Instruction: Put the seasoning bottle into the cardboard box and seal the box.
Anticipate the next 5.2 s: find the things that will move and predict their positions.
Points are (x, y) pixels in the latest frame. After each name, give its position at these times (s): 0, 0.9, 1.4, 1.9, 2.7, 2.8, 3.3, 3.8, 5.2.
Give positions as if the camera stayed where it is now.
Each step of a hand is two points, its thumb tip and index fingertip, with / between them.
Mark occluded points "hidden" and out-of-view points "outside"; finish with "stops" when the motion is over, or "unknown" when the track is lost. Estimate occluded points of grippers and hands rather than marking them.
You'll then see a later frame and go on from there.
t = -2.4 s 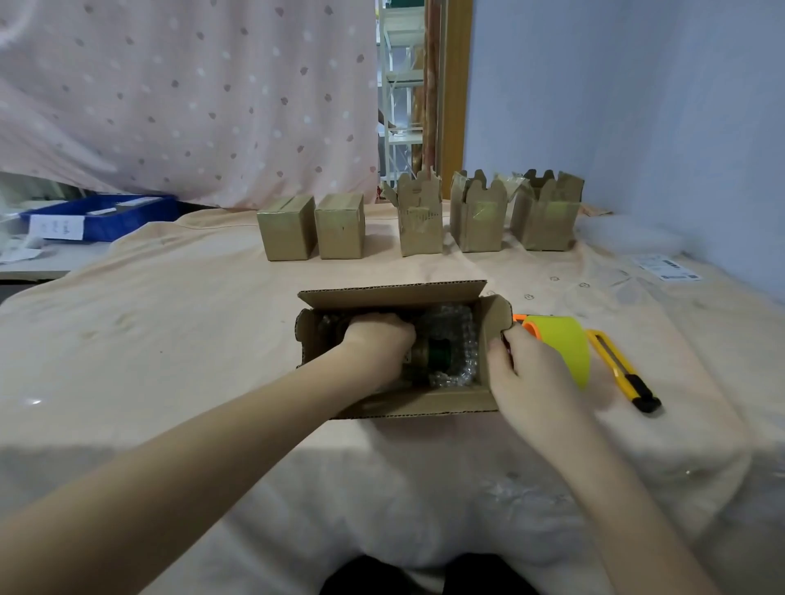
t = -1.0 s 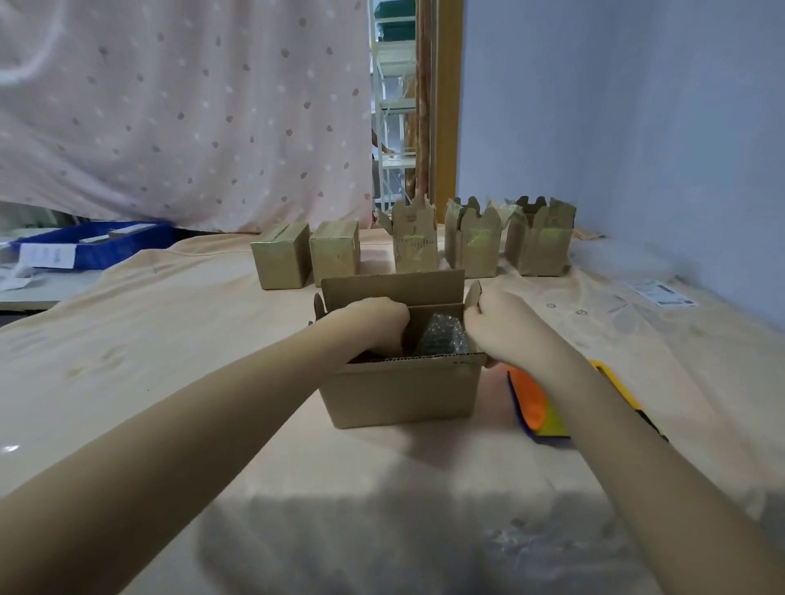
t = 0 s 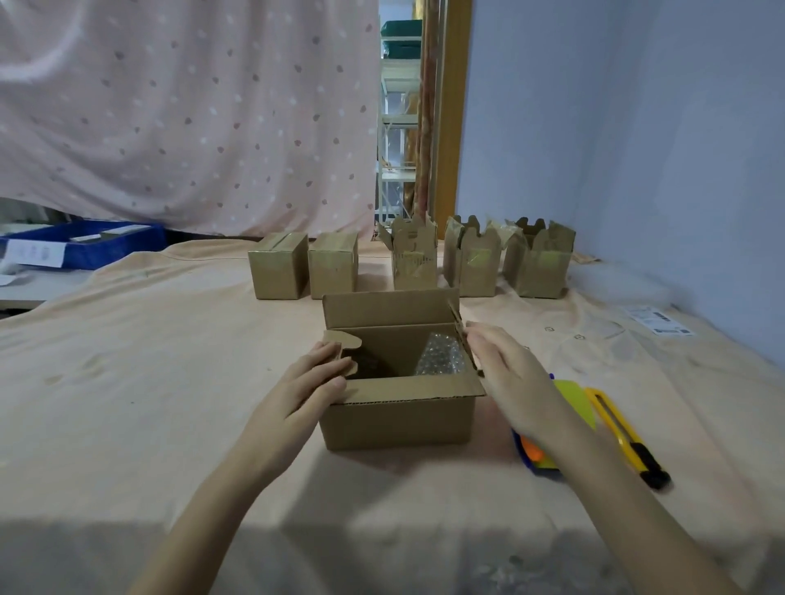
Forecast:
brown cardboard box: (397, 383) (410, 400) (411, 423) (416, 413) (419, 411) (417, 411) (410, 407) (414, 409) (450, 392)
left hand: (339, 377)/(359, 355) (352, 352)/(358, 348) (356, 389)/(334, 365) (358, 375)/(331, 318) (366, 382)/(380, 363) (361, 380)/(381, 361) (370, 378)/(384, 351) (369, 382)/(378, 364) (438, 378)/(417, 331)
right hand: (469, 332)/(449, 339) (469, 361)/(472, 382) (472, 400)/(494, 358) (466, 379)/(484, 306) (482, 380)/(481, 378) (460, 379)/(466, 373) (423, 396)/(445, 380) (430, 399)/(438, 381) (535, 466)/(549, 429)

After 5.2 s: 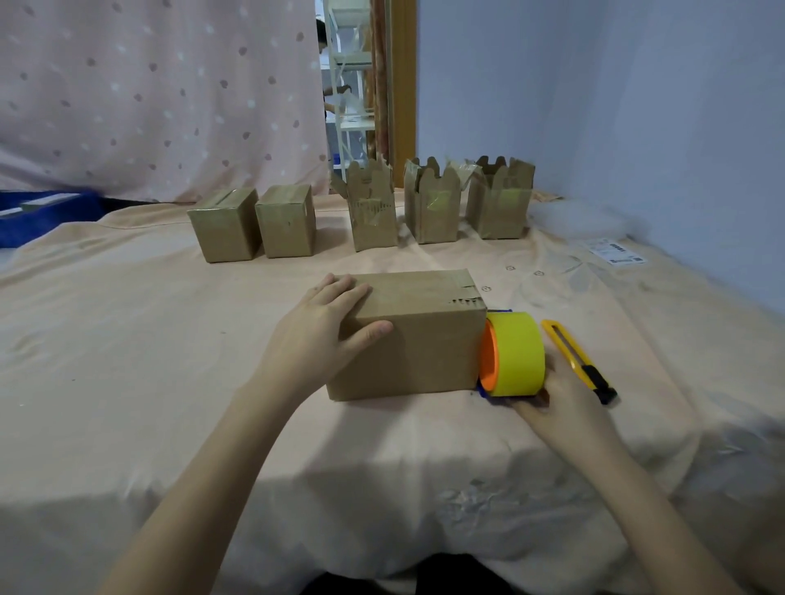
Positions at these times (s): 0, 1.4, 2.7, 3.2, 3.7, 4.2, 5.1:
blue and orange tape dispenser with yellow roll: (512, 356) (430, 188) (383, 222) (393, 222) (410, 230) (412, 239) (407, 241)
left hand: (390, 320)/(368, 276) (356, 282)/(354, 290) (321, 227)/(340, 251) (330, 241)/(340, 269) (304, 244)/(321, 265) (288, 274)/(294, 298) (293, 283)/(304, 309)
right hand: (494, 396)/(507, 361) (478, 133)/(465, 143) (405, 198)/(477, 205) (405, 195)/(478, 191) (405, 202)/(487, 188) (384, 233)/(464, 184) (378, 232)/(438, 187)

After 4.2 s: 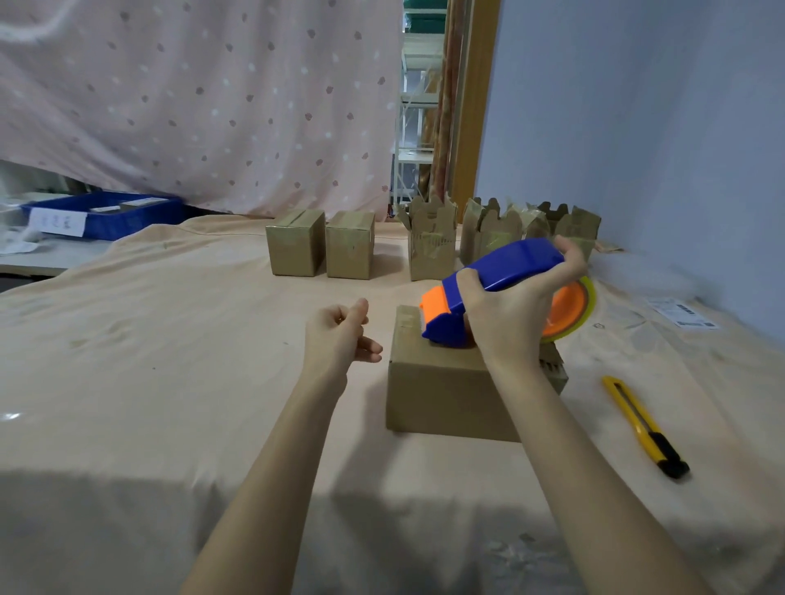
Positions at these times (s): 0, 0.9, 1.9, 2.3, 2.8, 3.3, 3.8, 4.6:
blue and orange tape dispenser with yellow roll: (512, 290) (507, 291) (502, 294) (503, 295) (509, 299) (581, 295) (579, 282) (584, 288)
left hand: (362, 299)/(364, 323) (364, 308)/(371, 333) (373, 307)/(378, 303) (400, 320)/(389, 307) (460, 340)/(423, 328) (452, 347)/(421, 346) (458, 342)/(426, 355) (536, 344)/(498, 319)
right hand: (461, 273)/(546, 236) (454, 271)/(519, 236) (455, 270)/(510, 243) (456, 271)/(511, 243) (463, 276)/(521, 242) (543, 267)/(608, 248) (517, 272)/(560, 230) (524, 276)/(571, 230)

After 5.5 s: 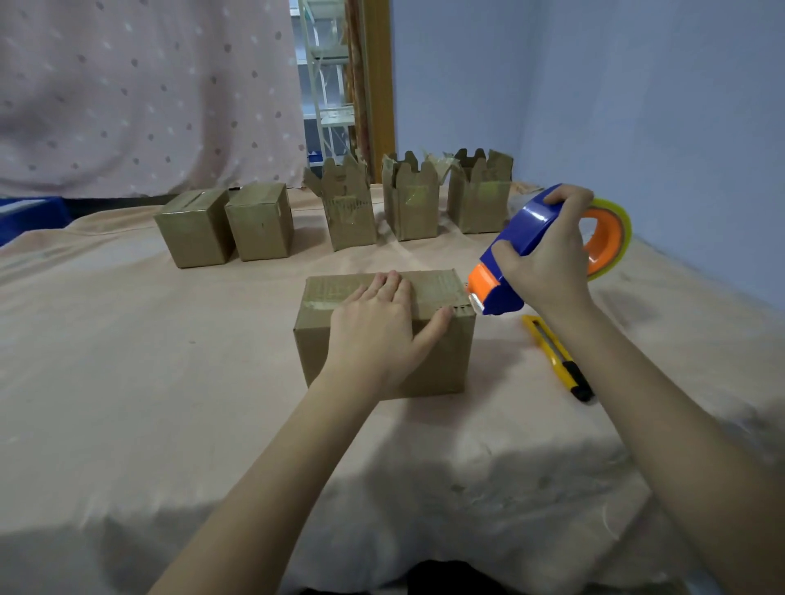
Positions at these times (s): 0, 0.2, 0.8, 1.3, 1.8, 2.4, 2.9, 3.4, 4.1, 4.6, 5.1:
brown cardboard box: (386, 334) (385, 333) (373, 327) (364, 318) (392, 312) stops
blue and orange tape dispenser with yellow roll: (548, 248) (535, 251) (515, 298) (548, 294) (545, 286) (540, 271) (559, 286) (564, 297) (551, 290) (539, 280) (520, 244)
left hand: (447, 302)/(409, 265) (458, 308)/(410, 261) (444, 342)/(424, 260) (461, 288)/(438, 271) (417, 308)/(427, 272) (389, 272)/(390, 267) (400, 309)/(404, 323) (427, 314)/(410, 289) (398, 264)/(416, 283) (423, 267)/(451, 306) (392, 262)/(417, 304)
right hand: (495, 245)/(542, 199) (481, 243)/(524, 204) (470, 279)/(494, 252) (504, 267)/(535, 235) (499, 257)/(533, 225) (523, 230)/(572, 204) (569, 255)/(634, 243) (577, 266)/(633, 255) (574, 261)/(630, 257) (563, 248)/(625, 249) (526, 211)/(602, 204)

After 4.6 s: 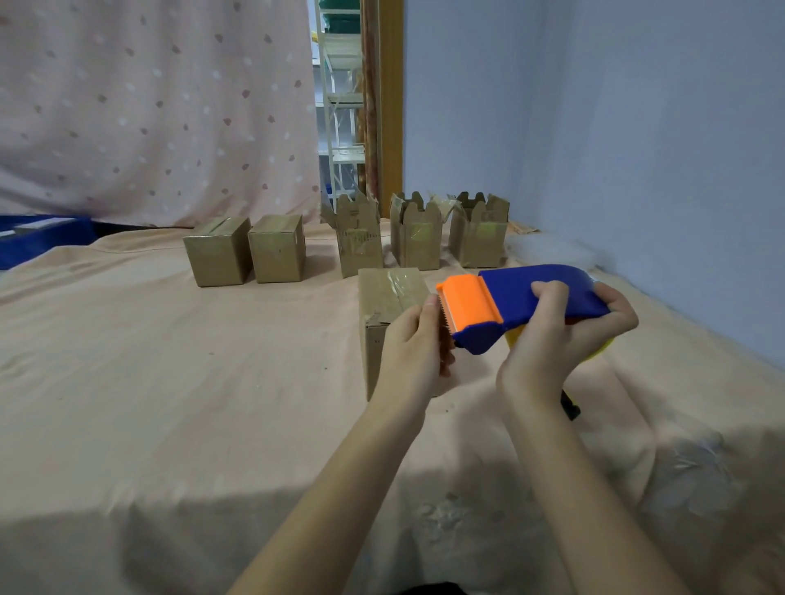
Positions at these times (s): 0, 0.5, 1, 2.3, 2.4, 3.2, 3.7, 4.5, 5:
blue and orange tape dispenser with yellow roll: (525, 307) (509, 276) (539, 269) (594, 279) (586, 274) (506, 307) (501, 307) (491, 334) (515, 322)
left hand: (429, 293)/(451, 326) (404, 287)/(423, 322) (326, 292)/(348, 324) (331, 303)/(332, 346) (330, 296)/(332, 339) (348, 326)/(359, 363) (350, 330)/(365, 354) (351, 330)/(360, 365) (416, 325)/(398, 288)
right hand: (543, 281)/(594, 284) (514, 250)/(574, 248) (553, 240)/(605, 240) (564, 268)/(627, 246) (551, 264)/(614, 236) (467, 299)/(500, 268) (458, 293)/(489, 262) (451, 308)/(475, 288) (480, 304)/(505, 276)

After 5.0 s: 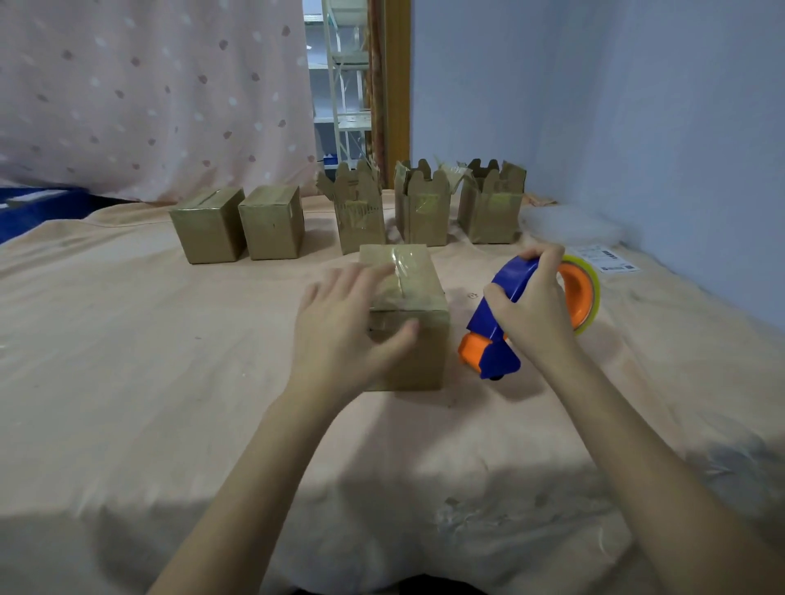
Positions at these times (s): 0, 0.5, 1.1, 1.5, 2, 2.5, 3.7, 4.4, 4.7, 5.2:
brown cardboard box: (402, 317) (398, 318) (400, 318) (398, 320) (398, 337) (390, 346) (369, 353) stops
blue and orange tape dispenser with yellow roll: (530, 309) (526, 313) (484, 286) (496, 328) (500, 357) stops
left hand: (414, 314)/(395, 270) (397, 317)/(406, 309) (395, 321)/(409, 310) (380, 329)/(403, 310) (382, 348)/(403, 326) (375, 353)/(397, 331) (363, 376)/(370, 338) (362, 375)/(369, 321) (300, 391)/(346, 317) (328, 377)/(345, 338)
right hand: (490, 287)/(520, 255) (480, 292)/(508, 234) (474, 323)/(496, 255) (499, 371)/(506, 313) (518, 403)/(509, 330) (428, 348)/(416, 323) (431, 391)/(419, 378) (427, 440)/(417, 364) (447, 353)/(409, 319) (420, 372)/(403, 329)

